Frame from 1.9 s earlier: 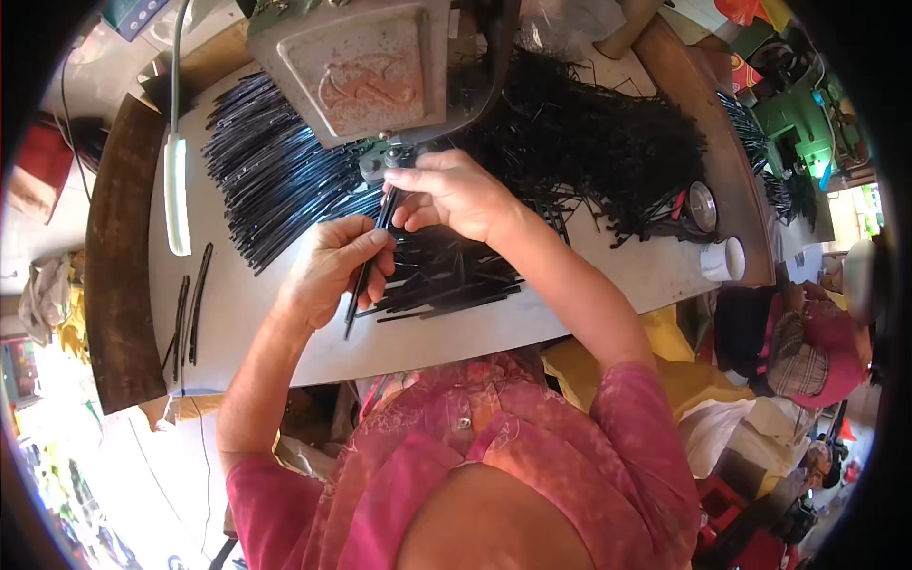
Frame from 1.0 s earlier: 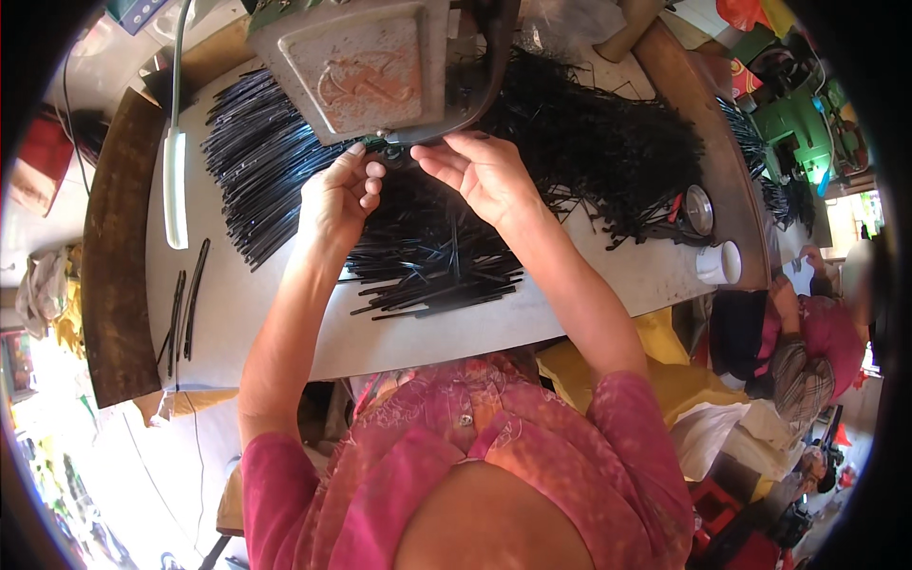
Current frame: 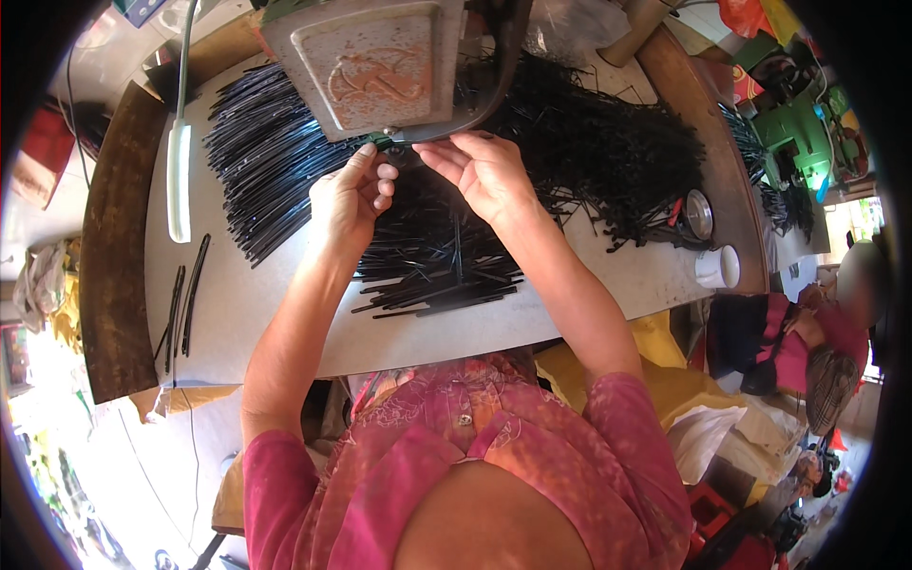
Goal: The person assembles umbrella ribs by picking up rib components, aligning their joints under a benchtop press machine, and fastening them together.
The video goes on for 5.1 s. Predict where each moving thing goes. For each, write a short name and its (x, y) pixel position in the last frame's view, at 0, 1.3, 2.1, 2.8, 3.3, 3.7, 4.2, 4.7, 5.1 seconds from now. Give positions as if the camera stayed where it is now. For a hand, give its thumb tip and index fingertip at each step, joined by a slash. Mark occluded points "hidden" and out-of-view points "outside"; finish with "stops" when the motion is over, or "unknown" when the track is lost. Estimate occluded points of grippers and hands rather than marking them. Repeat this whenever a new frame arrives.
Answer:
black folding umbrella rib assembly: (392, 144) (355, 240) (338, 255) (352, 248) (357, 248) (357, 245) (362, 241) (364, 243) (367, 236)
thin black umbrella rib rod: hidden hidden hidden (487, 234) (471, 242) (472, 240) (465, 240) (441, 254) (431, 250)
left hand: (368, 146)/(381, 157) (356, 175)/(357, 175) (344, 194)/(349, 199) (376, 192)/(376, 169) (382, 192)/(381, 167) (381, 190)/(381, 166) (383, 187)/(384, 164) (387, 186)/(384, 199) (388, 178)/(384, 190)
right hand: (454, 124)/(439, 127) (606, 189)/(605, 183) (552, 219)/(557, 209) (414, 158)/(414, 160) (407, 156)/(414, 169) (409, 155)/(415, 167) (404, 156)/(409, 167) (409, 167)/(408, 179) (406, 159)/(402, 169)

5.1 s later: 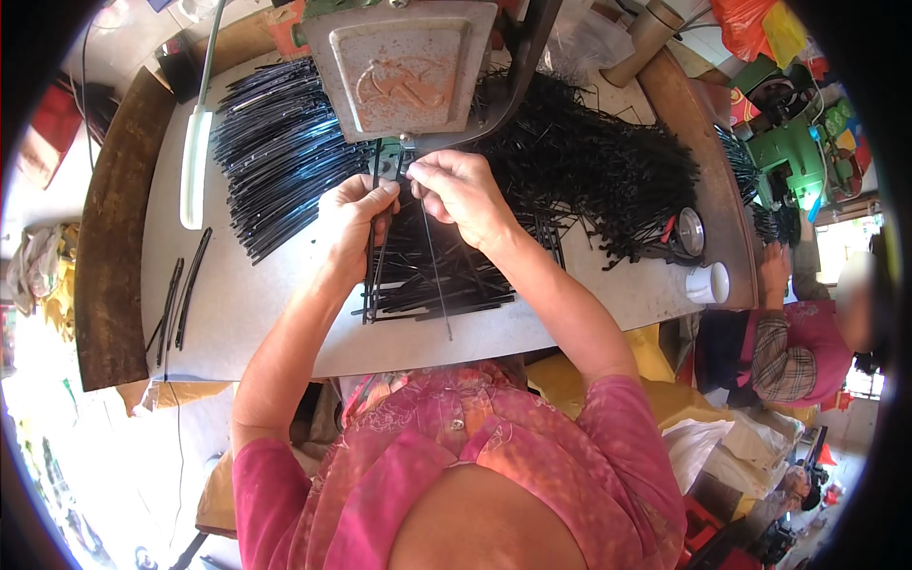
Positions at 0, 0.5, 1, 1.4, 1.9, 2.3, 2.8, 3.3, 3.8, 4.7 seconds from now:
black folding umbrella rib assembly: (372, 239) (375, 234) (381, 236) (376, 236) (373, 233) (364, 242) (191, 319) hidden hidden hidden
thin black umbrella rib rod: (433, 256) (429, 255) (424, 252) (412, 255) (394, 254) (372, 248) hidden hidden hidden hidden
black jointed umbrella rib: (167, 312) (167, 312) (167, 312) (167, 312) (167, 312) (167, 312) (178, 270) hidden hidden hidden
left hand: (396, 183)/(391, 195) (399, 186)/(396, 193) (402, 180)/(397, 192) (398, 176)/(395, 190) (400, 176)/(394, 193) (393, 179)/(384, 194) (185, 292)/(180, 275) (143, 297)/(140, 288) (387, 204)/(394, 191) (430, 217)/(436, 193)
right hand: (415, 167)/(410, 176) (415, 166)/(410, 178) (410, 165)/(406, 177) (407, 165)/(405, 179) (428, 183)/(428, 191) (721, 491)/(700, 486) (772, 500)/(697, 505) (687, 567)/(695, 545) (706, 335)/(685, 334) (562, 267)/(568, 257)

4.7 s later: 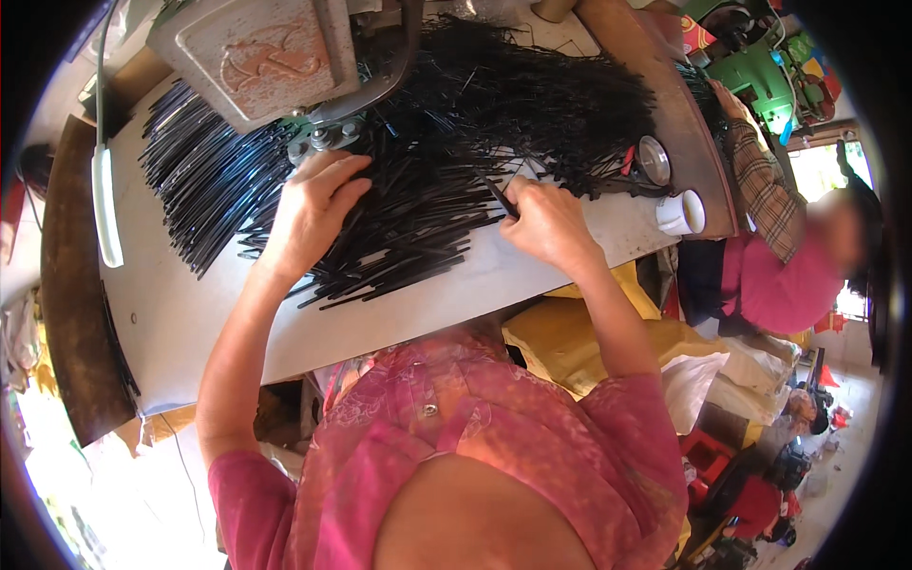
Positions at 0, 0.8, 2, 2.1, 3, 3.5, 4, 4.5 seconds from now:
left hand: (358, 189)/(360, 162) (325, 231)/(294, 190) (340, 281)/(290, 190) (361, 295)/(326, 204) (349, 248)/(284, 183) (302, 241)/(284, 209) (322, 216)/(322, 187) (301, 150)/(296, 139)
right hand: (516, 216)/(521, 204) (453, 167)/(420, 140) (398, 172)/(393, 164) (398, 172)/(395, 165) (381, 171)/(382, 161) (352, 195)/(357, 175) (397, 208)/(409, 190) (528, 208)/(535, 203)

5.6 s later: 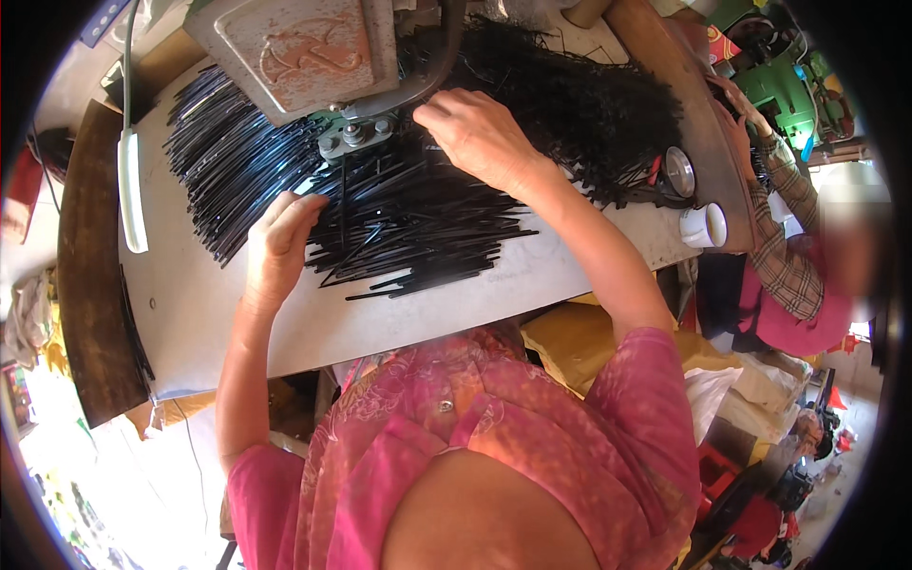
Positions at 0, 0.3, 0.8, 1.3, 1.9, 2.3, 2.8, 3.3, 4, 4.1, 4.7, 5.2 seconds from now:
left hand: (310, 212)/(317, 198) (345, 199)/(334, 193) (346, 186)/(346, 179) (367, 195)/(379, 177) (372, 204)/(389, 189) (354, 212)/(364, 198) (291, 238)/(290, 223) (305, 243)/(305, 230) (378, 239)/(393, 202) (381, 227)/(395, 187) (379, 247)/(360, 187) (401, 277)/(369, 197)
right hand: (438, 127)/(427, 118) (415, 124)/(402, 117) (451, 195)/(449, 184) (421, 235)/(422, 222) (403, 151)/(415, 152) (378, 187)/(379, 181) (484, 154)/(502, 146) (517, 156)/(517, 152) (545, 183)/(548, 175) (558, 189)/(561, 180) (463, 256)/(469, 242) (449, 254)/(456, 211)

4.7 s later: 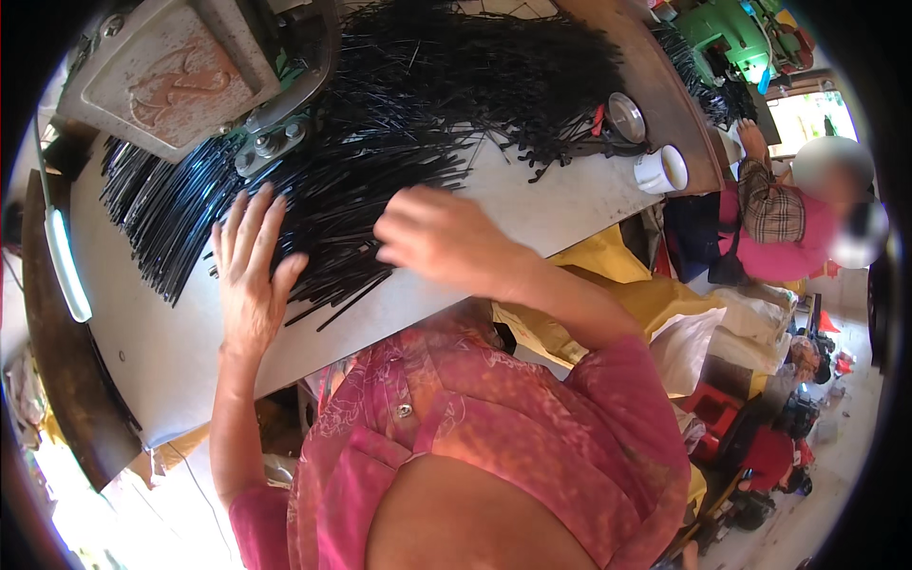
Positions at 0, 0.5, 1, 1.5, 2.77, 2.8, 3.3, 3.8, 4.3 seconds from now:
thin black rib piece: hidden hidden hidden (400, 79) (312, 109) (312, 111) (313, 139) (306, 116) (303, 115)
short black rib strut: hidden hidden hidden hidden (215, 213) (215, 210) (249, 176) stops
left hand: (308, 256)/(278, 199) (341, 281)/(292, 207) (293, 258)/(268, 213) (295, 189)/(294, 181) (224, 239)/(228, 231) (225, 237)/(228, 228) (247, 195)/(247, 176) (247, 191)/(246, 171) (249, 186)/(248, 166)
right hand: (398, 246)/(400, 231) (384, 247)/(382, 200) (409, 118)/(389, 106) (388, 100)/(390, 98) (309, 105)/(307, 112) (310, 105)/(308, 112) (313, 132)/(317, 136) (306, 110)/(306, 112) (305, 108)/(302, 110)

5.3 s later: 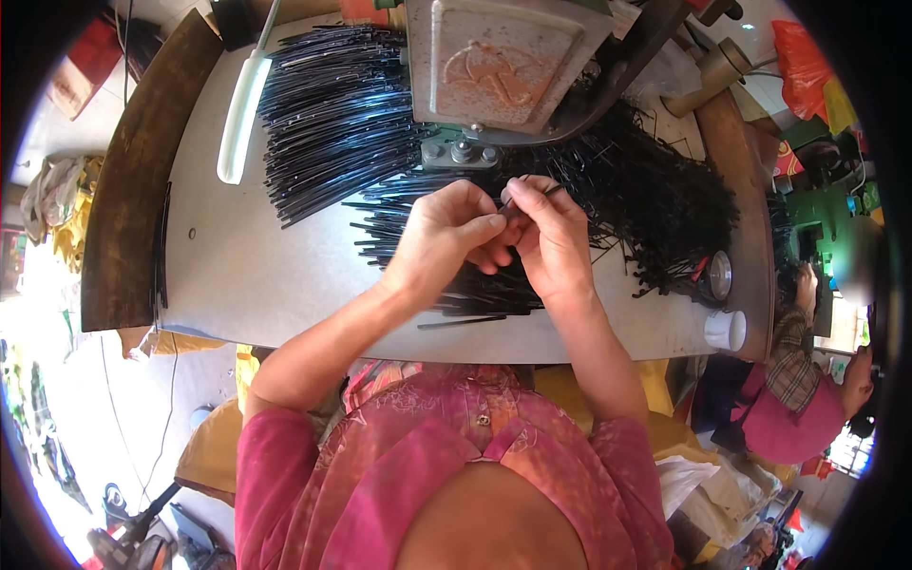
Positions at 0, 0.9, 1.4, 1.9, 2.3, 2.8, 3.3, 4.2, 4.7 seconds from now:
thin black rib piece: (524, 198) (508, 201) (482, 190) (483, 192) (482, 193) (482, 193) (482, 192) hidden hidden
long black channel rib: hidden hidden (391, 169) (399, 170) (404, 171) (408, 170) (406, 169) (421, 148) (430, 136)
left hand: (489, 210)/(490, 216) (358, 151)/(360, 143) (394, 174)/(394, 161) (405, 180)/(416, 157) (406, 180)/(416, 159) (405, 182)/(416, 159) (405, 182)/(415, 160) (428, 206)/(427, 157) (422, 131)/(431, 146)
right hand: (525, 183)/(522, 188) (500, 162)/(504, 185) (478, 152)/(479, 174) (476, 153)/(480, 176) (472, 156)/(477, 179) (474, 156)/(479, 178) (472, 155)/(473, 176) (512, 149)/(495, 150) (527, 130)/(510, 129)

